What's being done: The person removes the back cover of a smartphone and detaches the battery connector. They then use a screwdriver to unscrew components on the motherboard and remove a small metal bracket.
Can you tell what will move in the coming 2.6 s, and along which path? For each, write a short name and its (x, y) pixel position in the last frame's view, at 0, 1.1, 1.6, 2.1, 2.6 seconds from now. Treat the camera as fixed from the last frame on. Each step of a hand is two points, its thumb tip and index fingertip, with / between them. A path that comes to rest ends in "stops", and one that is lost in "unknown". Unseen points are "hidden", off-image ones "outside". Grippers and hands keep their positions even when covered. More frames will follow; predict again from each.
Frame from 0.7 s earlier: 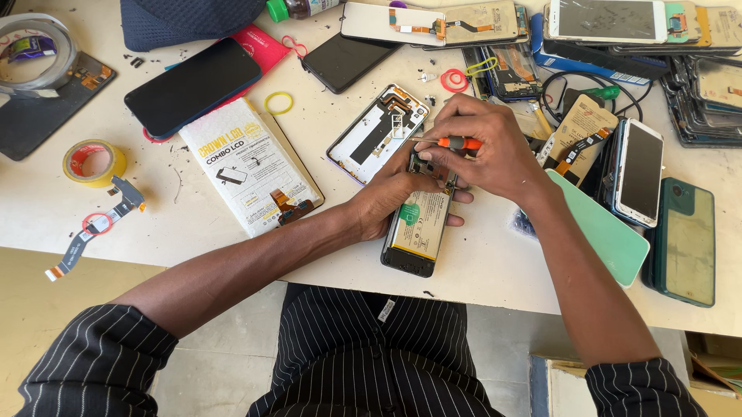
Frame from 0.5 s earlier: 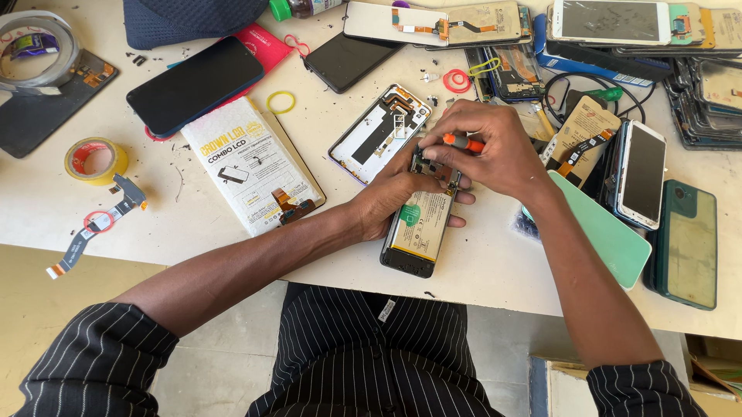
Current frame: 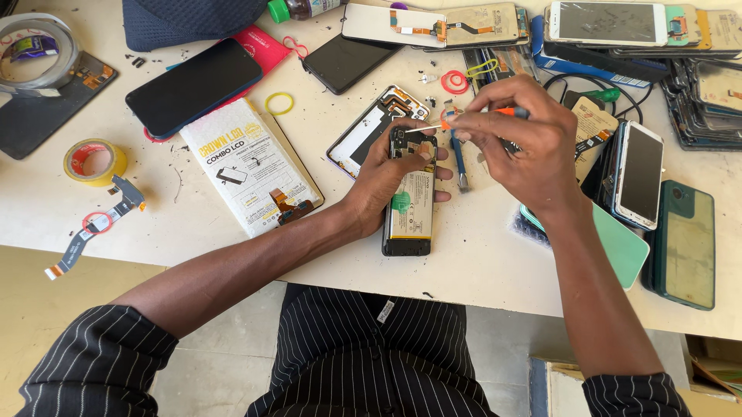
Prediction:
orange-handled screwdriver: (466, 120) (452, 126) (446, 122) stops
right hand: (462, 131)/(455, 118) (456, 137)/(439, 128) (441, 128)/(431, 122) (438, 131)/(430, 113) (438, 114)/(437, 84)

